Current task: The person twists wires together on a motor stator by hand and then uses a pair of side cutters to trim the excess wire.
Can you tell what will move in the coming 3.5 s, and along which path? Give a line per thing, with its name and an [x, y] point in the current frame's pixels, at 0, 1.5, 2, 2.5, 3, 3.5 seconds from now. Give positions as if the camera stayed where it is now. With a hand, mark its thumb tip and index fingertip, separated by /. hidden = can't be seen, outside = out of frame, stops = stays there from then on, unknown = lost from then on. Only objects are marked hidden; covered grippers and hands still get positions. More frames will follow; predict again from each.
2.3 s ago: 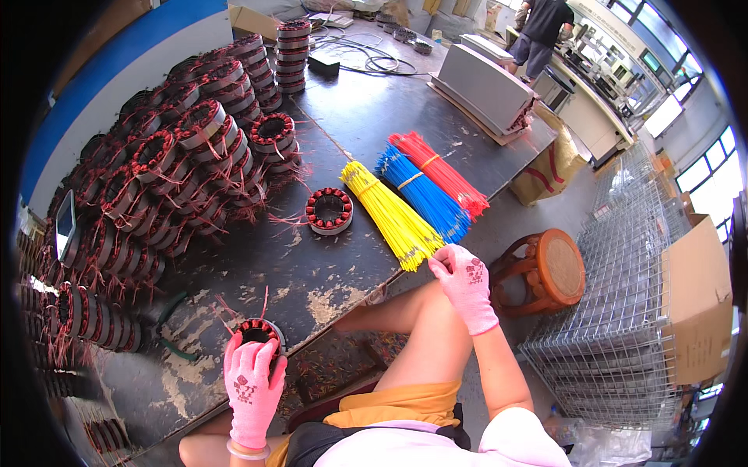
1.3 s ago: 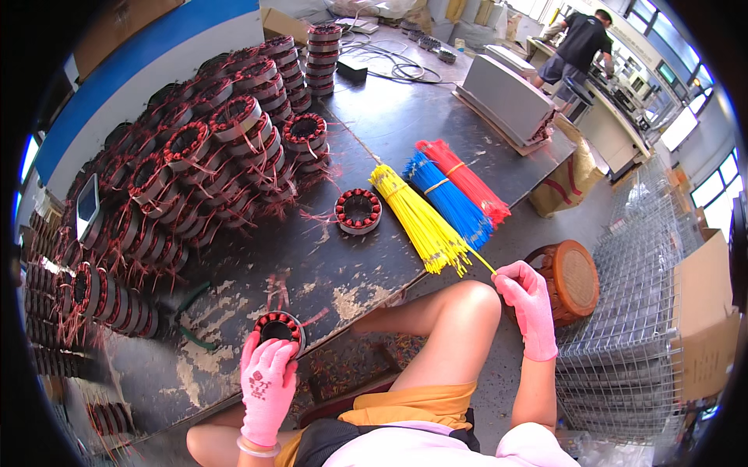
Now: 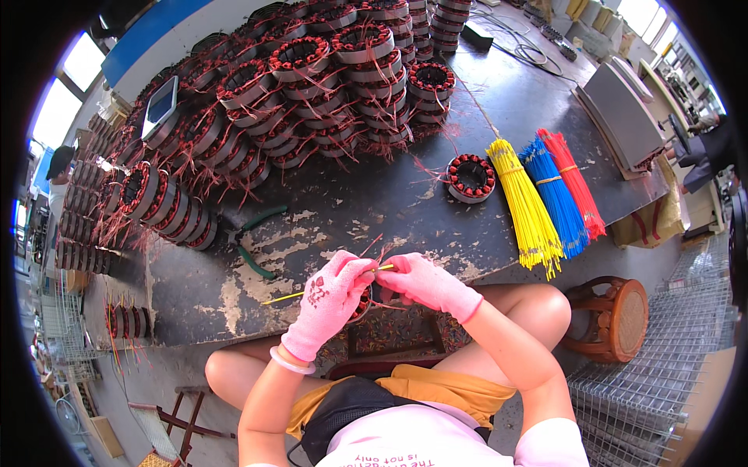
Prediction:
left hand: [362, 278]/[371, 264] [378, 287]/[379, 273] [386, 291]/[384, 280] stops
right hand: [380, 273]/[383, 280] [397, 271]/[393, 265] [402, 281]/[405, 258] [399, 288]/[400, 285] [398, 279]/[394, 264] [413, 288]/[403, 266]

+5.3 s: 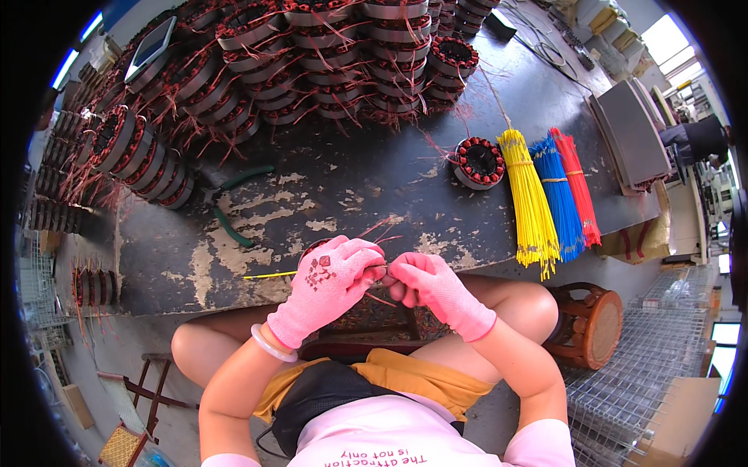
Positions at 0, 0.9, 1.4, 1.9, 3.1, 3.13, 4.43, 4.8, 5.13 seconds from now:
blue lead wire: hidden hidden hidden hidden hidden hidden hidden [606, 248] [307, 266]
left hand: [370, 273]/[377, 264] [377, 281]/[381, 273] [364, 270]/[368, 263] [364, 271]/[369, 263] [347, 253]/[351, 233] [347, 251]/[349, 232] [339, 248]/[344, 226] [347, 248]/[346, 219] [370, 282]/[384, 265]
right hand: [391, 269]/[389, 273] [414, 272]/[417, 280] [387, 273]/[384, 252] [393, 279]/[390, 261] [395, 279]/[378, 258] [397, 278]/[386, 254] [579, 242]/[580, 242] [611, 281]/[611, 283] [420, 280]/[417, 265]

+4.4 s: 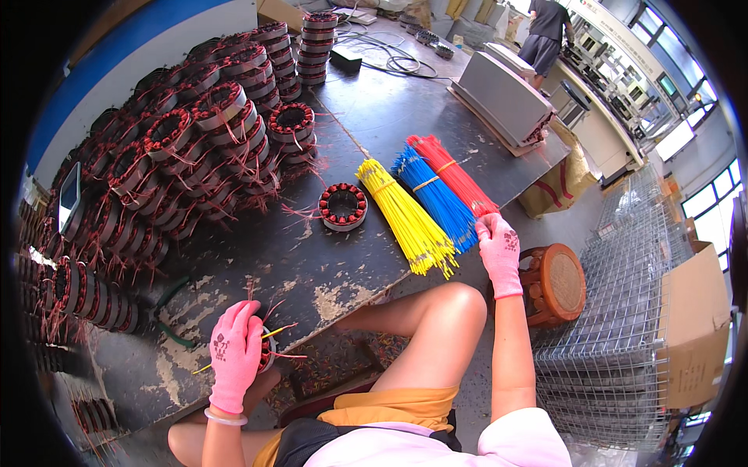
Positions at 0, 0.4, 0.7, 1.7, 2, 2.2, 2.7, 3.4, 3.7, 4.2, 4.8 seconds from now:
blue lead wire: hidden [491, 219] [220, 347] [230, 352] [225, 356] [235, 358] [245, 354] stops
left hand: [256, 325]/[253, 306] [258, 323]/[249, 301] [269, 345]/[266, 329] [271, 333]/[268, 322] [273, 336]/[268, 327] [281, 337]/[275, 326] [289, 337]/[284, 328] stops
right hand: [478, 224]/[481, 223] [514, 245]/[516, 246] [303, 329]/[297, 319] [295, 327]/[287, 317] [286, 321]/[280, 316] [286, 319]/[281, 314] [289, 322]/[289, 316] [301, 332]/[307, 338] [297, 329]/[301, 325] [299, 327]/[302, 339] [302, 330]/[305, 313]

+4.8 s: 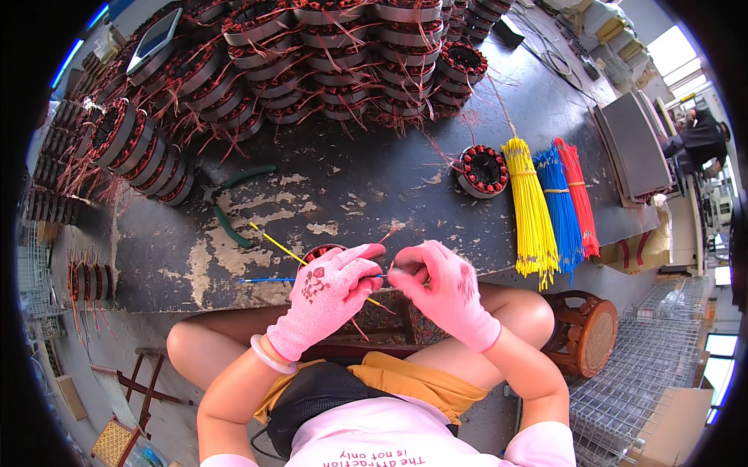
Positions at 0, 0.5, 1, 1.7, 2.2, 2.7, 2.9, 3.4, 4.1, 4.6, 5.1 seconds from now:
red lead wire: hidden hidden hidden hidden hidden hidden hidden hidden [585, 205] [605, 227] [322, 294]
left hand: [367, 284]/[376, 271] [367, 283]/[376, 270] [364, 282]/[370, 273] [362, 285]/[372, 271] [367, 285]/[374, 271] [340, 267]/[356, 246] [340, 264]/[358, 242] [328, 261]/[344, 240] unknown
right hand: [392, 279]/[402, 261] [398, 277]/[398, 262] [415, 294]/[424, 281] [392, 281]/[388, 266] [394, 291]/[385, 273] [393, 286]/[365, 272] [403, 279]/[382, 263] [593, 242]/[598, 241] [598, 236]/[598, 238] [621, 271]/[619, 272] [421, 322]/[441, 314]

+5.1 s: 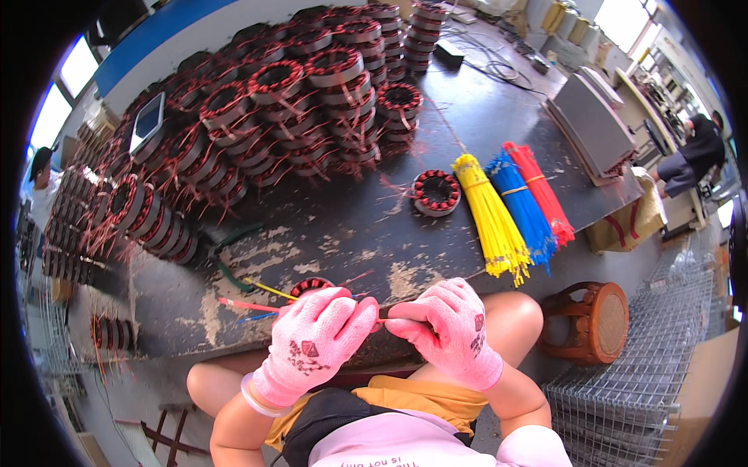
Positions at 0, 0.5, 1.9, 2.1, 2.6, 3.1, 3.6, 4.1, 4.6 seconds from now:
red lead wire: [302, 313] [292, 329] [297, 309] [293, 308] [290, 311] [298, 310] [304, 308] stops
left hand: [361, 327]/[372, 305] [337, 327]/[337, 306] [331, 296]/[332, 283] [334, 299]/[336, 286] [336, 300]/[337, 290] [350, 303]/[346, 292] stops
right hand: [386, 326]/[400, 316] [355, 334]/[350, 305] [360, 298]/[358, 291] [359, 292]/[355, 283] [358, 287]/[354, 281] [355, 284]/[354, 281] [363, 299]/[355, 284] [361, 302]/[358, 287] [361, 301]/[358, 296]

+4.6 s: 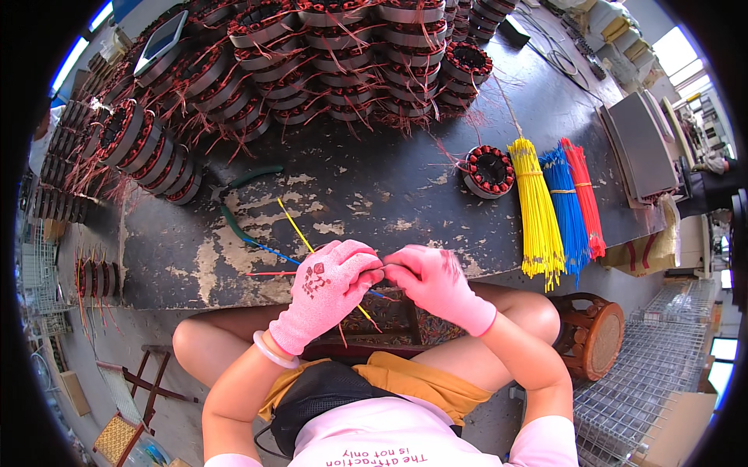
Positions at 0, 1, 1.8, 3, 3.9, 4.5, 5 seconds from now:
motor stator with red copper windings: hidden hidden hidden [340, 273] [346, 277] [301, 231] [296, 227]
red lead wire: [317, 273] [317, 273] [319, 272] [285, 230] stops
green-handled side cutters: [234, 201] [234, 201] [234, 201] [234, 201] [240, 203] [408, 252] [379, 254]
left hand: [369, 276]/[375, 266] [370, 276]/[375, 266] [371, 278]/[376, 268] [350, 288]/[357, 245] [364, 301]/[352, 244] [312, 267]/[312, 205] [296, 264]/[311, 202]
right hand: [385, 274]/[383, 267] [388, 268]/[383, 282] [390, 273]/[390, 274] [403, 277]/[377, 264] [252, 239]/[268, 170] [411, 271]/[396, 258] [377, 255]/[370, 268]

